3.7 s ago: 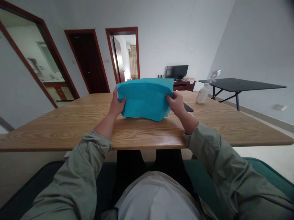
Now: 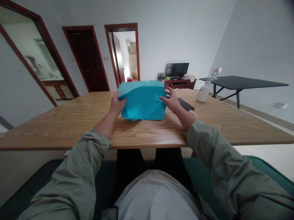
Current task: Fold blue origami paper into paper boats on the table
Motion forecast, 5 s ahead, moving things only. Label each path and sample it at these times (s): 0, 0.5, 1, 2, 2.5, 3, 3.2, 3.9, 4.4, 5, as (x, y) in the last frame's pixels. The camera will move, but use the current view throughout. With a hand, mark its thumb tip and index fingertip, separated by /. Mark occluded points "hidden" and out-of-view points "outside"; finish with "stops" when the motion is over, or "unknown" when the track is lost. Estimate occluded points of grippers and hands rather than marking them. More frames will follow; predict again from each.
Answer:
bright blue paper sheet: (144, 103) (144, 105) (147, 105) (149, 119) (148, 118) (147, 119) (147, 119) (147, 117) (148, 117) (146, 114)
pale blue paper stack: (145, 84) (144, 84) (151, 88) (157, 107) (147, 107) stops
left hand: (125, 99)/(124, 97) (127, 100)/(119, 88) (130, 100)/(129, 98) (136, 113)/(135, 108) (140, 109)/(139, 99) (144, 115)/(141, 110) (139, 116)/(136, 110) (132, 114)/(131, 108) stops
right hand: (159, 97)/(166, 87) (161, 100)/(161, 99) (163, 99)/(164, 100) (144, 114)/(147, 109) (150, 112)/(153, 107) (151, 112)/(152, 107) (153, 111)/(155, 107) (161, 104)/(162, 102) (163, 106)/(164, 106) (166, 92)/(165, 92)

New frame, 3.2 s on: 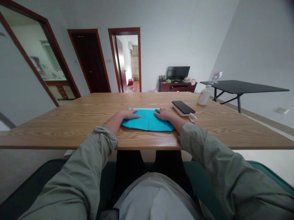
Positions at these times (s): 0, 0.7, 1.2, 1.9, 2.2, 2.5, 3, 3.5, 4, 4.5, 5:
bright blue paper sheet: (148, 120) (148, 119) (148, 119) (147, 116) (146, 116) (139, 117) (138, 116) (140, 119) (141, 119) (142, 119) (148, 119)
left hand: (140, 118)/(137, 111) (133, 115)/(132, 110) (133, 115)/(133, 110) (134, 115)/(133, 110) (135, 114)/(135, 110) unknown
right hand: (154, 113)/(155, 109) (162, 107)/(163, 104) (164, 108)/(164, 108) (167, 95)/(166, 95) (164, 90)/(161, 89) (143, 105)/(142, 96) (138, 115)/(139, 103) (142, 103)/(142, 94) (143, 103)/(142, 95) (142, 107)/(141, 98) (151, 105)/(150, 107)

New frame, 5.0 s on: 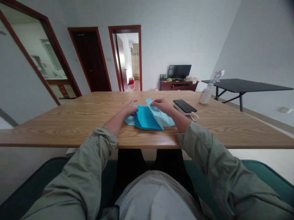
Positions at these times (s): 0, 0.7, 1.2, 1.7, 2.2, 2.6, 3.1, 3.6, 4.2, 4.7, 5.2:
bright blue paper sheet: (149, 118) (149, 116) (143, 115) (145, 113) (148, 97) (147, 99) (147, 99) (148, 100) (152, 109) (149, 112) (149, 111)
left hand: (139, 110)/(137, 101) (136, 113)/(139, 110) (135, 109)/(138, 107) (137, 106)/(139, 103) (143, 108)/(141, 102) (143, 105)/(141, 104) (142, 104)/(141, 105) (142, 105)/(138, 100) (152, 117)/(151, 110) (152, 118)/(149, 112) (148, 117)/(144, 110)
right hand: (152, 104)/(151, 106) (161, 111)/(159, 105) (153, 118)/(150, 107) (152, 113)/(148, 103) (153, 103)/(153, 106) (152, 107)/(151, 107) (152, 108)/(151, 108) (154, 104)/(156, 99) (155, 114)/(156, 107) (152, 115)/(154, 111) (151, 115)/(156, 111)

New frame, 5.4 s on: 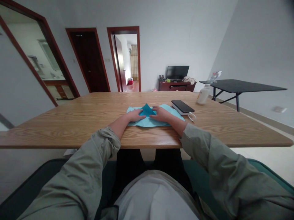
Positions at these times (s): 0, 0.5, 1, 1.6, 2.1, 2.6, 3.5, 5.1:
left hand: (146, 117)/(143, 110) (145, 115)/(143, 104) (143, 102)/(142, 100) (137, 99)/(135, 98) (139, 109)/(141, 106) (148, 117)/(149, 113) (146, 123)/(148, 117) (148, 119)/(149, 119)
right hand: (150, 116)/(151, 112) (153, 109)/(154, 112) (153, 105)/(152, 103) (155, 102)/(155, 99) (157, 109)/(152, 104) (150, 118)/(147, 113) (149, 124)/(147, 114) (150, 120)/(150, 120)

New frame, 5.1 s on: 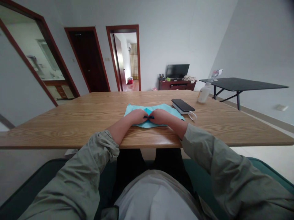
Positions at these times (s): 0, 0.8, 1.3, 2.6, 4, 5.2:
left hand: (147, 120)/(149, 120) (142, 117)/(143, 113) (138, 118)/(137, 115) (136, 121)/(135, 118) (136, 115)/(135, 113) (134, 115)/(135, 114)
right hand: (149, 120)/(150, 121) (153, 116)/(153, 114) (157, 116)/(156, 115) stops

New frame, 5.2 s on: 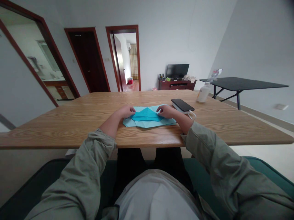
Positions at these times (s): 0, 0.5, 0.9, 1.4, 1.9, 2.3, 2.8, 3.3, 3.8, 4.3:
bright blue paper sheet: (147, 115) (147, 115) (147, 113) (147, 106) (145, 101) (146, 99) (145, 97) (151, 94) (147, 101) (146, 105)
left hand: (135, 114)/(135, 113) (137, 118)/(135, 114) (137, 118)/(134, 116) (136, 104)/(136, 107) (132, 98)/(133, 99) (133, 101)/(134, 101) (141, 103)/(137, 100) (144, 99)/(145, 100) (140, 100)/(140, 103) (136, 107)/(136, 106)
right hand: (159, 115)/(157, 113) (157, 116)/(158, 113) (157, 116)/(157, 113) (157, 108)/(158, 108) (157, 104)/(156, 107) (158, 98)/(158, 101) (156, 98)/(154, 97) (145, 108)/(142, 104) (159, 100)/(159, 100) (160, 105)/(159, 104)

